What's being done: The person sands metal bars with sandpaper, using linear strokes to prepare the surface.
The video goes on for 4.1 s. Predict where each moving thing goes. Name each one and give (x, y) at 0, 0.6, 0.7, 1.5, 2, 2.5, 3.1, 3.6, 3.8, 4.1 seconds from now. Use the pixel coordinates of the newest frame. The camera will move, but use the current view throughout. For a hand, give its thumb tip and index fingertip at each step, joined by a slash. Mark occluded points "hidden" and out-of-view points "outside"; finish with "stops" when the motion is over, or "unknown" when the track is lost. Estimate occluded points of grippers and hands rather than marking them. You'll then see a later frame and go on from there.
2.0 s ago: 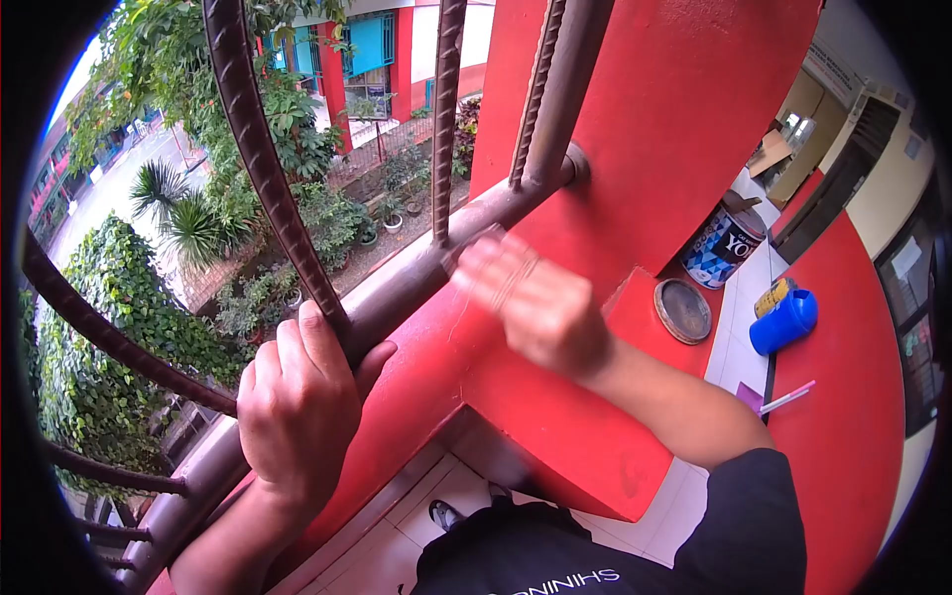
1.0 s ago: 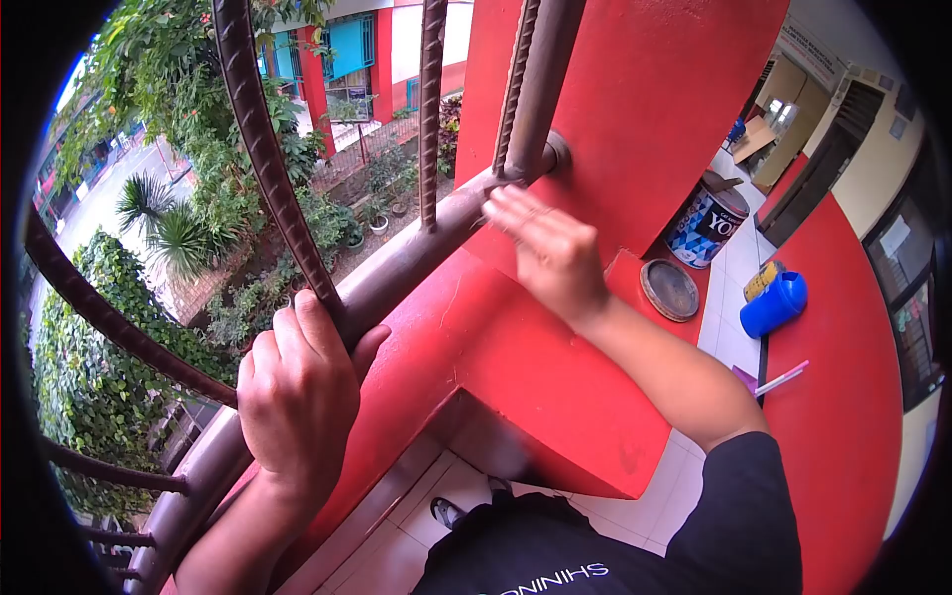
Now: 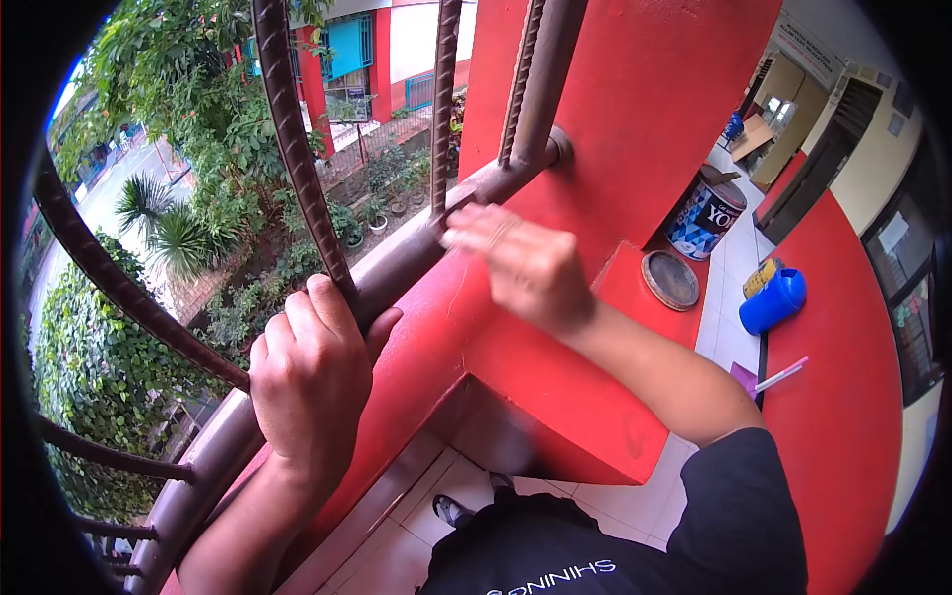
small folded brown sandpaper: (457, 210) (500, 194) (453, 234) (530, 194) (495, 184) (464, 203) (466, 200) (465, 207) (484, 193) (477, 197)
left hand: (390, 311)/(309, 291) (392, 315)/(312, 295) (390, 312)/(311, 294) (386, 313)/(317, 302) stops
right hand: (489, 247)/(460, 224) (510, 236)/(480, 219) (487, 268)/(450, 256) (527, 190)/(526, 176) (506, 212)/(487, 184) (520, 221)/(474, 196) (509, 221)/(468, 198) (512, 232)/(467, 210) (524, 216)/(482, 191) (517, 219)/(473, 196)

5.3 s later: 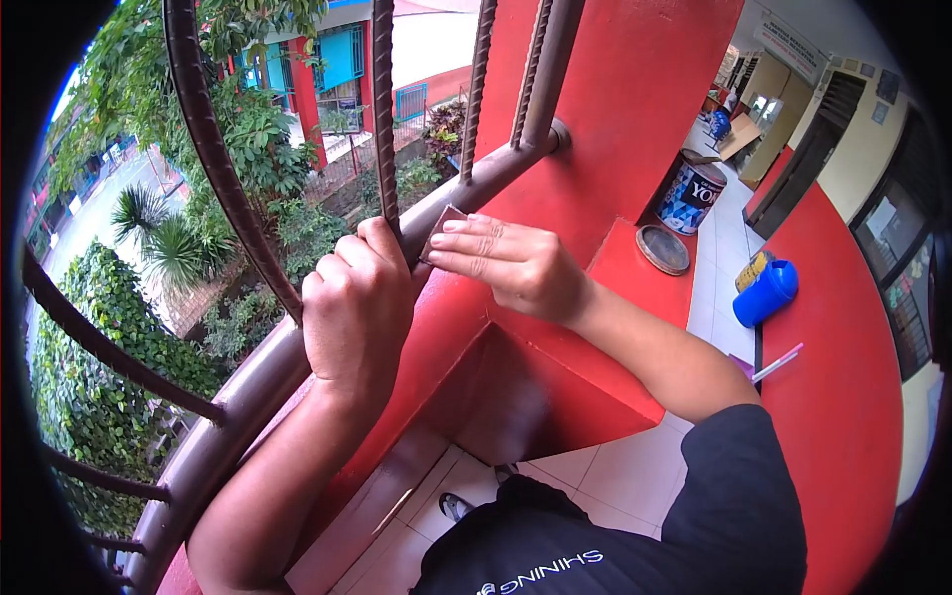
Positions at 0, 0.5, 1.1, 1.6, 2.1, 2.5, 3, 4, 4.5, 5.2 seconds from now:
small folded brown sandpaper: (443, 232) (421, 222) (416, 207) (431, 210) (442, 222) (467, 195) (460, 211) (510, 172) (526, 160) (543, 193)
left hand: (418, 255)/(363, 254) (401, 266)/(361, 249) (370, 239)/(365, 253) (367, 240)/(365, 255) (371, 234)/(364, 253) (371, 234)/(364, 254) (370, 236)/(362, 249) (374, 234)/(364, 253) (370, 237)/(362, 253) (384, 265)/(347, 239)
right hand: (500, 224)/(458, 217) (466, 227)/(429, 205) (448, 210)/(423, 201) (469, 229)/(422, 213) (491, 245)/(446, 220) (507, 220)/(463, 192) (523, 210)/(483, 188) (538, 200)/(501, 178) (543, 181)/(507, 164) (549, 192)/(535, 188)

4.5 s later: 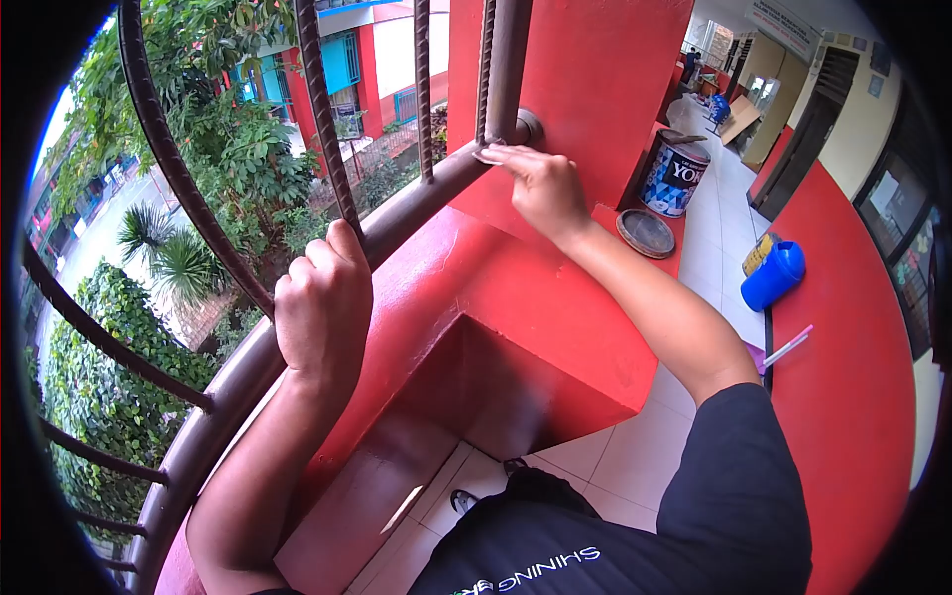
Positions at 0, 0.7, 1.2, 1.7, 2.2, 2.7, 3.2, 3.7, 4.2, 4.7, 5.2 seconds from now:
small folded brown sandpaper: (488, 153) (515, 184) (495, 173) (438, 222) (428, 213) (414, 203) (506, 165) (403, 208) (378, 223) (374, 222) (409, 235)
left hand: (337, 240)/(330, 254) (355, 264)/(318, 243) (242, 417)/(198, 386) (194, 457)/(158, 434) (199, 460)/(160, 437) (200, 463)/(159, 437) (203, 467)/(160, 438) (210, 471)/(160, 439) (213, 474)/(160, 441) stops
right hand: (507, 172)/(468, 160) (521, 183)/(508, 181) (496, 151)/(483, 144) (459, 177)/(450, 158) (463, 162)/(454, 149) (425, 209)/(432, 176) (499, 158)/(499, 145) (411, 233)/(400, 213) (399, 233)/(391, 222) (391, 214)/(382, 213) (436, 233)/(435, 231)

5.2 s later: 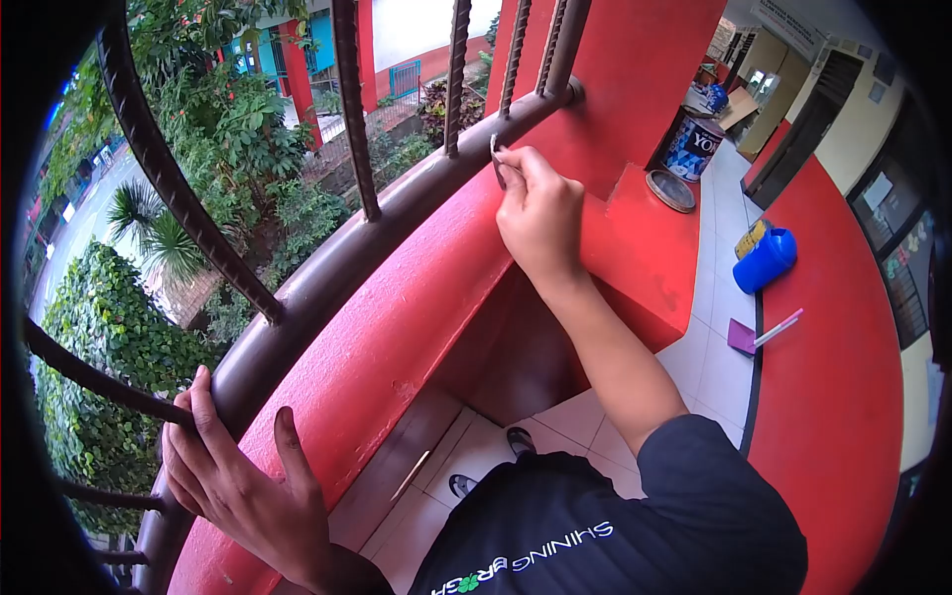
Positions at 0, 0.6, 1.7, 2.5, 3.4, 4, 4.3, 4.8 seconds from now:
small folded brown sandpaper: (497, 158) (580, 205) (609, 132) (584, 145) (481, 126) (498, 130) (564, 80) (518, 99)
left hand: (270, 416)/(197, 375) (291, 395)/(204, 366) (229, 425)/(158, 402) (415, 222)/(333, 235) (420, 217)/(348, 245) stops
right hand: (524, 157)/(522, 156) (595, 182)/(579, 186) (613, 117)/(596, 118) (586, 148)/(575, 132) (519, 154)/(488, 125) (515, 164)/(495, 140) (579, 100)/(554, 83) (535, 114)/(511, 100)

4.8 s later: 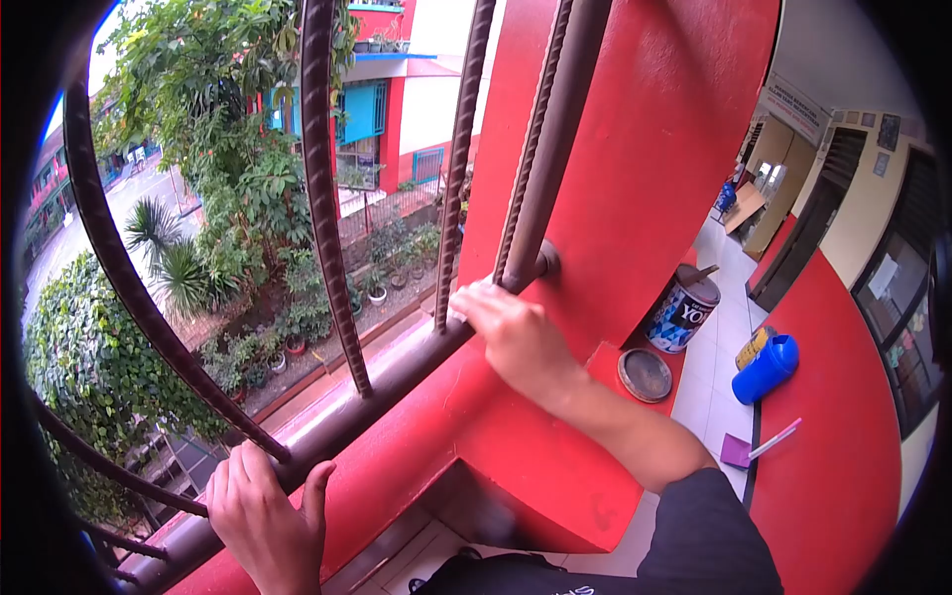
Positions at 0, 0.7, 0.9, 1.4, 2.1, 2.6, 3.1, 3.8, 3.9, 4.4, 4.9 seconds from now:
small folded brown sandpaper: (461, 305) (459, 304) (468, 302) (452, 334) (406, 353) (409, 369) (412, 378) (330, 432) (308, 457) (366, 419) (381, 410)
left hand: (330, 463)/(264, 473) (329, 461)/(264, 474) (327, 462)/(264, 473) (328, 461)/(264, 454) (323, 457)/(266, 465) (324, 457)/(267, 471) (305, 489)/(261, 479) (238, 537)/(187, 510) (236, 538)/(187, 512) (231, 532)/(186, 507) (230, 533)/(187, 506)
right hand: (478, 324)/(452, 305) (478, 310)/(456, 300) (493, 320)/(460, 300) (488, 364)/(444, 333) (443, 379)/(394, 357) (435, 396)/(398, 374) (451, 398)/(408, 378) (353, 466)/(340, 429) (345, 478)/(326, 441) (391, 450)/(358, 418) (397, 452)/(359, 425)

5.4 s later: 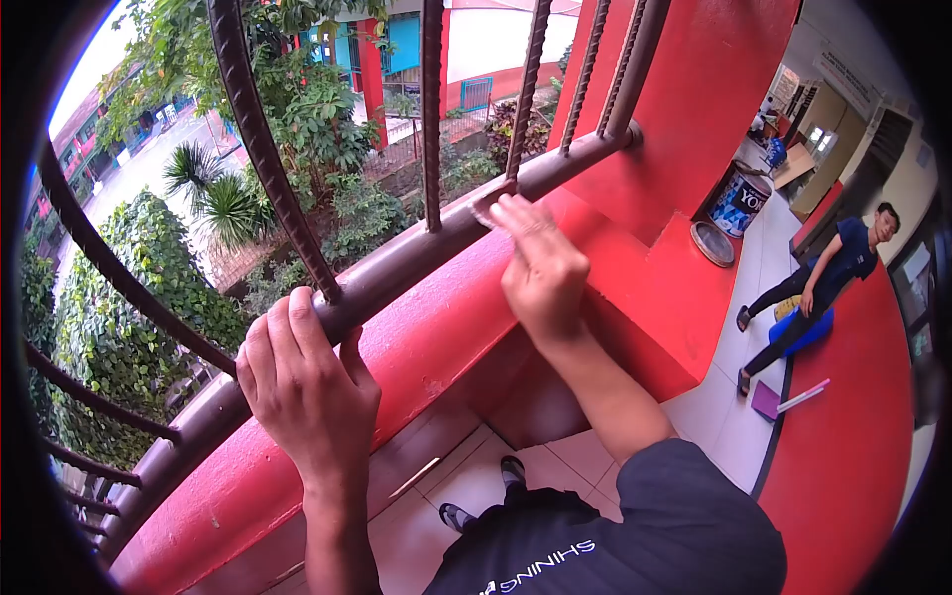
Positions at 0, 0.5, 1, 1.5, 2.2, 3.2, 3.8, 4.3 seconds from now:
small folded brown sandpaper: (492, 205) (517, 193) (486, 230) (535, 175) (472, 197) (506, 166) (460, 212) (474, 201)
right hand: (505, 246)/(481, 216) (532, 235)/(513, 203) (535, 247)/(512, 213) (559, 205)/(546, 177) (505, 223)/(471, 201) (526, 195)/(504, 169) (501, 220)/(460, 208) (510, 215)/(473, 201)

